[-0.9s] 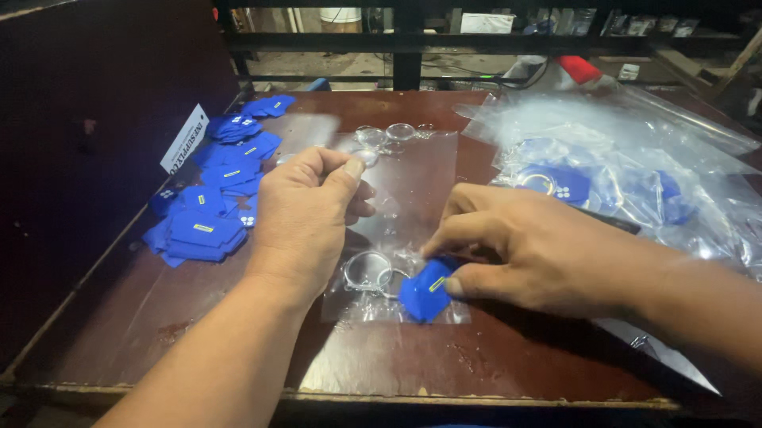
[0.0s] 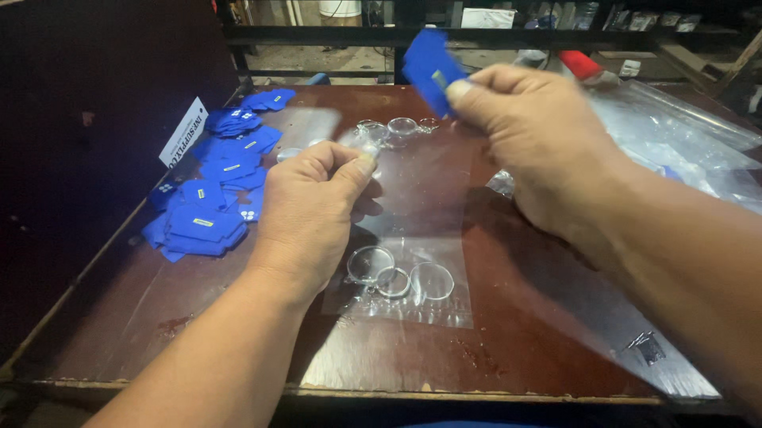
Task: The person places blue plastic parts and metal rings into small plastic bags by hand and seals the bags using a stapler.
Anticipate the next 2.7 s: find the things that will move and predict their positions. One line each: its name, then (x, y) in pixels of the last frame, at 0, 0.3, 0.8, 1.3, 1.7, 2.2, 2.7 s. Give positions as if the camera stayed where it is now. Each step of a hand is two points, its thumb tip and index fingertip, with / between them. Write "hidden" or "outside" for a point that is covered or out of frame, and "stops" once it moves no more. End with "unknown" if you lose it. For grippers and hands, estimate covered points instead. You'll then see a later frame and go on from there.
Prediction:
bunch of flat blue plastic parts: (433, 74) (421, 109) (421, 109) (418, 124) (417, 129) (417, 131) (427, 160)
left hand: (373, 158)/(374, 174) (375, 160)/(376, 176) (376, 161)/(377, 176) (373, 155)/(374, 169) (373, 155)/(374, 164) stops
right hand: (452, 89)/(456, 105) (437, 117)/(443, 142) (438, 129)/(440, 137) (454, 115)/(444, 134) (458, 110)/(446, 109) (451, 119)/(436, 107) (434, 123)/(433, 139)

